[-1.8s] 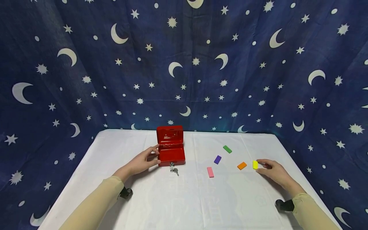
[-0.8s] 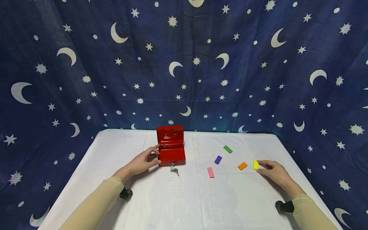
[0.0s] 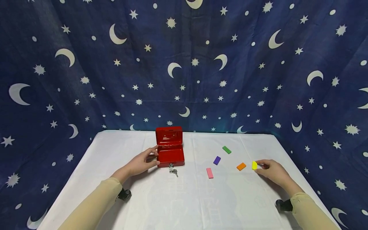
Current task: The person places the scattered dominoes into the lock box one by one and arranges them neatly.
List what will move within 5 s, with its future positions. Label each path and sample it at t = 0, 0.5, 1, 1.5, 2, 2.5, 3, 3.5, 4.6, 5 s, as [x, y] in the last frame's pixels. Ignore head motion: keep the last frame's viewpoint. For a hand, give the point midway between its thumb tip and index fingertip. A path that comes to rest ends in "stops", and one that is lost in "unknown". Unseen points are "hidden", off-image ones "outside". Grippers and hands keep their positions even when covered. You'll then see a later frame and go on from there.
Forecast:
yellow domino: [254, 165] [254, 165] [250, 163] [235, 158] [218, 156] [207, 155] [200, 155] [194, 154] [184, 153] [179, 154]
right hand: [259, 168] [259, 168] [254, 166] [238, 160] [221, 158] [209, 157] [201, 157] [195, 156] [186, 154] [181, 155]

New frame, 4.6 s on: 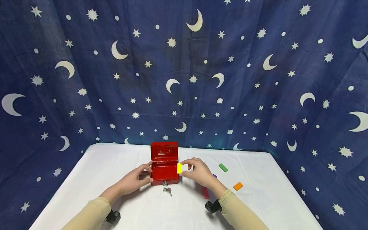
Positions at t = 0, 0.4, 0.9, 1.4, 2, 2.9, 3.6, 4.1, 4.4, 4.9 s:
yellow domino: [179, 168] [175, 169] [167, 168] [160, 169] [156, 172] stops
right hand: [182, 170] [176, 171] [170, 169] [162, 171] [158, 174] [157, 173] [157, 173] [156, 172] [157, 172] [163, 168]

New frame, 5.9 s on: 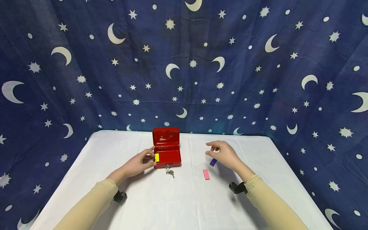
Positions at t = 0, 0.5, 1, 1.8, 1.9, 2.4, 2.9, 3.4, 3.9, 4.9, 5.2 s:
right hand: [207, 150] [239, 152] [242, 166] [243, 170] stops

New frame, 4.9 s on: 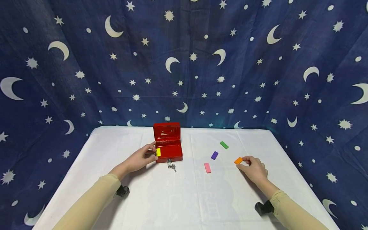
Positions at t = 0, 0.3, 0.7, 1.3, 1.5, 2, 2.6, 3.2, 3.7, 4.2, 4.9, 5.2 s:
orange domino: [239, 160] [239, 160] [239, 160] [238, 160] [239, 161] [238, 160] [238, 160] [238, 160] [238, 160] [233, 156] [212, 150] [203, 148]
right hand: [243, 164] [243, 163] [243, 163] [243, 163] [242, 162] [243, 162] [243, 163] [243, 163] [242, 163] [236, 158] [215, 152] [206, 151]

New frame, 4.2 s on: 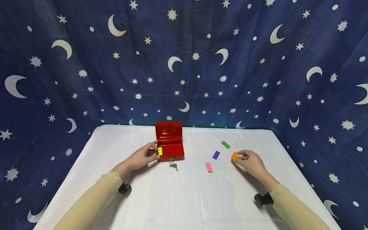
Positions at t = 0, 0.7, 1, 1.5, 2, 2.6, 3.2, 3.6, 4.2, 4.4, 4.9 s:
orange domino: [235, 156] [213, 149] [205, 148] [193, 147] [183, 147] [172, 147] [165, 148] stops
right hand: [238, 158] [217, 151] [208, 150] [196, 148] [186, 148] [174, 147] [167, 149] [166, 151] stops

